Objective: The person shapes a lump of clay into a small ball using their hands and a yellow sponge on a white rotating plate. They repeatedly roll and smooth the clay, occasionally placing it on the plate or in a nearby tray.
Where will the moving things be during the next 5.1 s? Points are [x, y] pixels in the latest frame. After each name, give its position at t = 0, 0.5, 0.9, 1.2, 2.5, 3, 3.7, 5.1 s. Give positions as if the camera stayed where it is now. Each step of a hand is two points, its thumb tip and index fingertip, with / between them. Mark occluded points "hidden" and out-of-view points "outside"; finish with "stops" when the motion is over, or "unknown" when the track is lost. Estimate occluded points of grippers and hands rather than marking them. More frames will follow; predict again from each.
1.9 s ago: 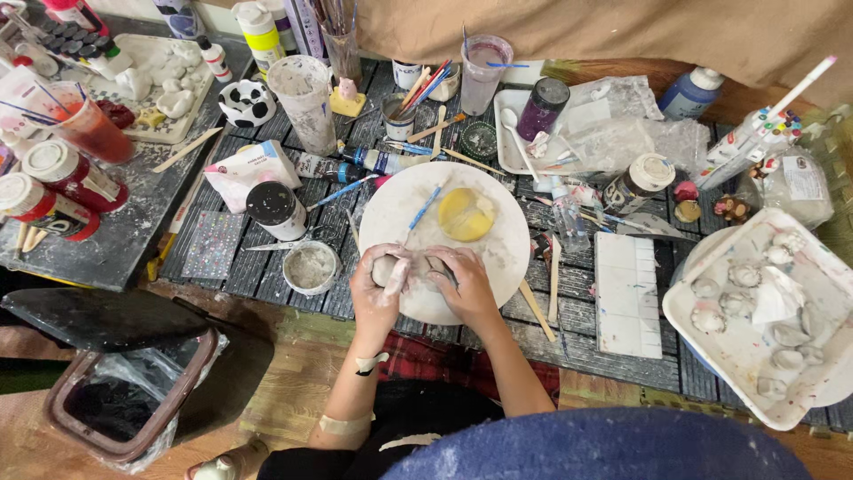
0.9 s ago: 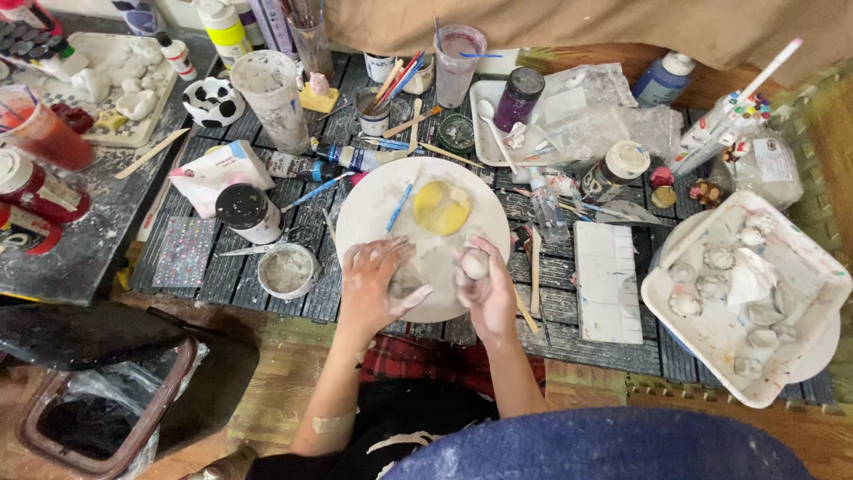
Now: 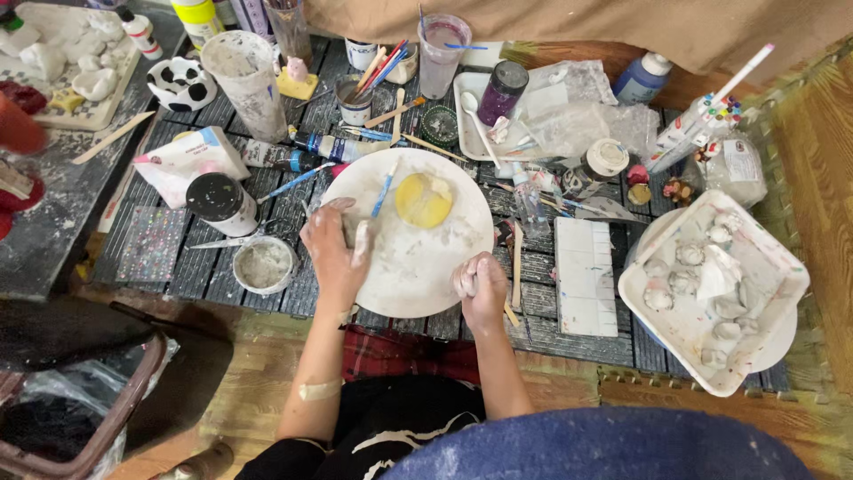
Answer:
small gray clay ball: [469, 283] [447, 272] [453, 273] hidden [527, 267] [516, 260] [455, 289] hidden
rough gray clay lump: [349, 232] [409, 277] stops
left hand: [369, 221]/[352, 203] [428, 264]/[425, 232] [443, 241]/[455, 224] [414, 239]/[442, 215] [513, 279]/[508, 238] [439, 270]/[439, 244] [447, 250]/[476, 247] [465, 252]/[494, 206]
right hand: [485, 251]/[471, 267] [475, 242]/[448, 239] [470, 263]/[473, 212] [436, 280]/[437, 230] [561, 237]/[543, 245] [538, 238]/[514, 248] [487, 261]/[502, 220] [459, 290]/[476, 233]

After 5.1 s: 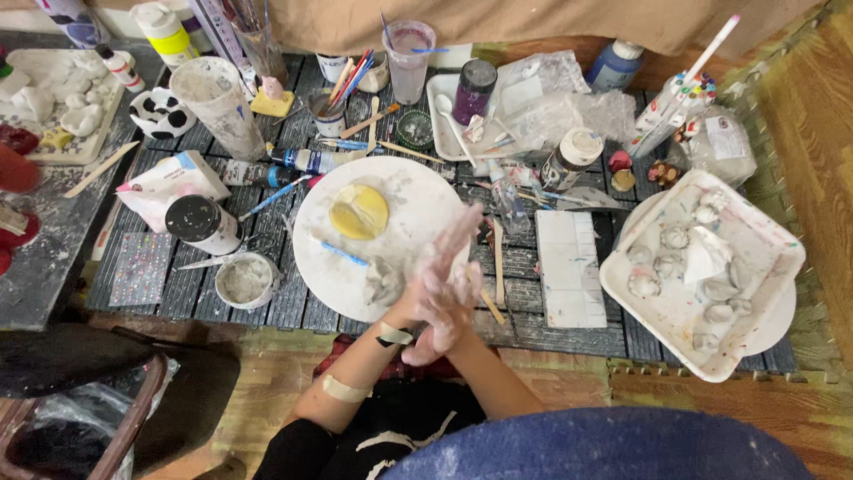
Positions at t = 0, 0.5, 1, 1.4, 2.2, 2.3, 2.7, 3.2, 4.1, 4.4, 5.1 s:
small gray clay ball: hidden [460, 279] [457, 273] [513, 274] [602, 320] [597, 319] [592, 323] [587, 318] [597, 295] [571, 286] [558, 280]
left hand: [431, 256]/[461, 208] [475, 299]/[475, 253] [467, 288]/[456, 251] [519, 296]/[527, 251] [596, 339]/[616, 302] [595, 338]/[613, 301] [595, 345]/[614, 304] [587, 335]/[603, 304] [545, 298]/[547, 249] [550, 309]/[565, 271] [546, 299]/[564, 264]
right hand: [430, 293]/[445, 236] [536, 232]/[527, 199] [461, 285]/[463, 259] [520, 293]/[529, 265] [611, 334]/[594, 306] [592, 326]/[596, 300] [593, 329]/[594, 306] [565, 329]/[591, 302] [592, 296]/[601, 269] [558, 287]/[569, 259] [539, 292]/[563, 257]

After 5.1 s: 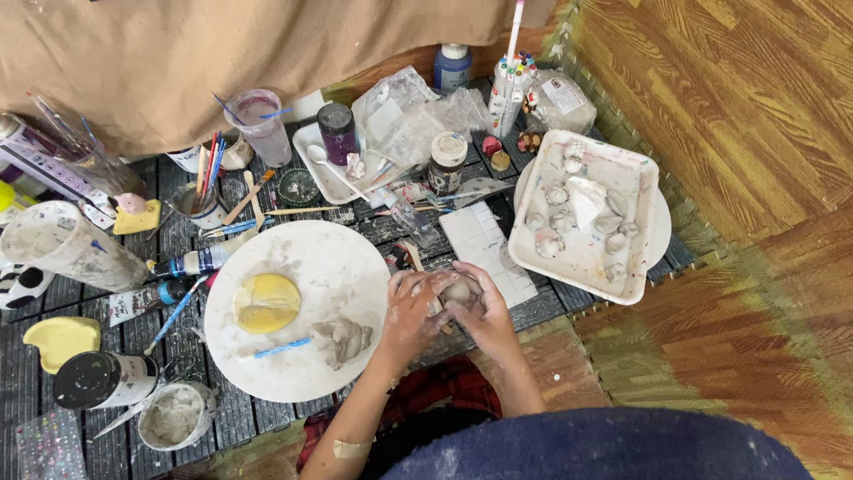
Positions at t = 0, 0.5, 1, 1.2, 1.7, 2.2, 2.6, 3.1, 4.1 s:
small gray clay ball: [458, 289] [467, 284] [365, 289] [313, 293] [280, 321] [285, 328] [274, 334] [284, 342] [307, 365]
white round rotating plate: [300, 311] [300, 311] [287, 326] [285, 327] [253, 337] stops
left hand: [455, 312]/[453, 276] [438, 319]/[427, 280] [344, 372]/[340, 348] [294, 348]/[284, 334] [296, 343]/[273, 311] [300, 344]/[273, 319] [291, 343]/[257, 325] [305, 347]/[271, 326] [283, 351]/[318, 310]
right hand: [449, 306]/[456, 265] [465, 279]/[454, 270] [346, 297]/[344, 279] [297, 308]/[297, 278] [275, 329]/[255, 297] [277, 324]/[258, 306] [280, 323]/[263, 307] [288, 318]/[276, 305] [293, 376]/[280, 303]

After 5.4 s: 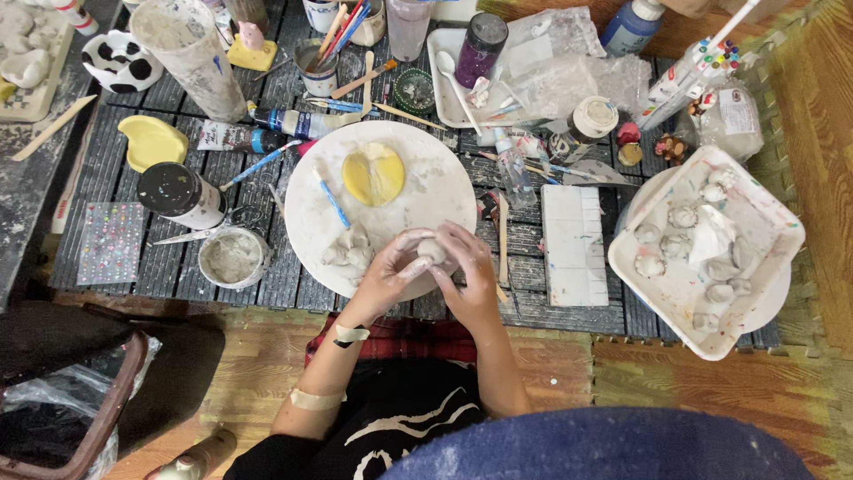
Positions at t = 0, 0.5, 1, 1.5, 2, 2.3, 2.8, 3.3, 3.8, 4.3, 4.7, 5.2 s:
small gray clay ball: [431, 251] [418, 245] [411, 248] [413, 251] [411, 249] [411, 250] [412, 251] [403, 253] [402, 254] [405, 263] [405, 262] [399, 258]
left hand: [429, 262]/[433, 233] [425, 268]/[413, 229] [411, 270]/[406, 235] [412, 269]/[413, 240] [414, 272]/[398, 227] [411, 271]/[401, 234] [410, 270]/[402, 239] [408, 272]/[403, 235] [409, 278]/[402, 239] [409, 281]/[408, 249] [408, 280]/[406, 247] [411, 273]/[403, 235]
right hand: [432, 266]/[440, 236] [413, 255]/[416, 229] [407, 258]/[408, 231] [414, 256]/[411, 232] [412, 260]/[410, 232] [423, 247]/[412, 227] [415, 255]/[413, 224] [403, 266]/[410, 231] [405, 268]/[412, 239] [410, 258]/[417, 252] stops

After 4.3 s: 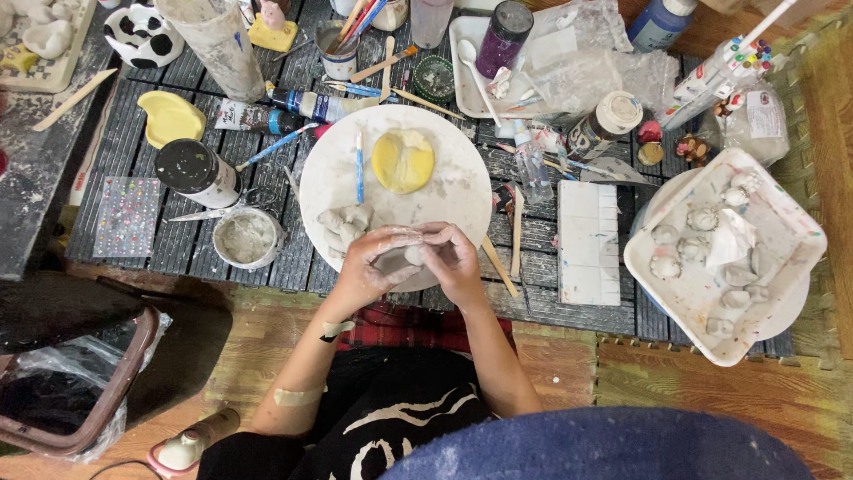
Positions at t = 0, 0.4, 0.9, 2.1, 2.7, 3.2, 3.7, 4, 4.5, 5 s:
left hand: [419, 272]/[419, 239] [418, 271]/[418, 238] [421, 264]/[415, 225] [420, 264]/[411, 226] [421, 267]/[413, 225] [409, 271]/[408, 235] [427, 270]/[417, 221] [420, 270]/[416, 231] [417, 271]/[405, 223] [415, 273]/[411, 238]
right hand: [420, 248]/[428, 243] [420, 252]/[429, 244] [418, 251]/[424, 240] [420, 251]/[419, 228] [418, 256]/[423, 230] [474, 222]/[447, 209] [478, 223]/[461, 205] [409, 215]/[413, 185] [374, 225]/[385, 178] [396, 211]/[387, 175]

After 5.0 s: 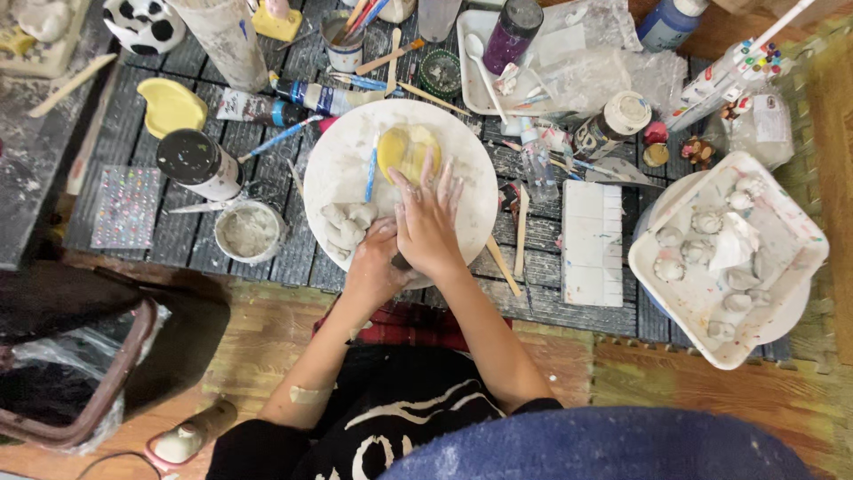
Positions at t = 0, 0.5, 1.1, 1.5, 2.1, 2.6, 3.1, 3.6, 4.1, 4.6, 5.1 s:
small gray clay ball: hidden hidden [427, 251] [422, 253] [427, 260] [483, 241] [450, 233] [418, 226] [417, 227] [415, 226] [420, 234]
left hand: [419, 271]/[416, 235] [421, 271]/[408, 228] [432, 268]/[433, 233] [429, 270]/[430, 231] [431, 282]/[425, 238] [447, 261]/[430, 221] [439, 253]/[440, 219] [417, 243]/[416, 206] [424, 248]/[400, 194] [420, 246]/[410, 203] [431, 255]/[419, 212]
right hand: [401, 207]/[392, 172] [399, 205]/[416, 161] [486, 188]/[495, 161] [483, 193]/[497, 169] [425, 280]/[434, 243] [467, 253]/[493, 227] [438, 244]/[456, 220] [407, 241]/[426, 208] [410, 240]/[425, 210] [412, 247]/[430, 204] [427, 242]/[424, 214]

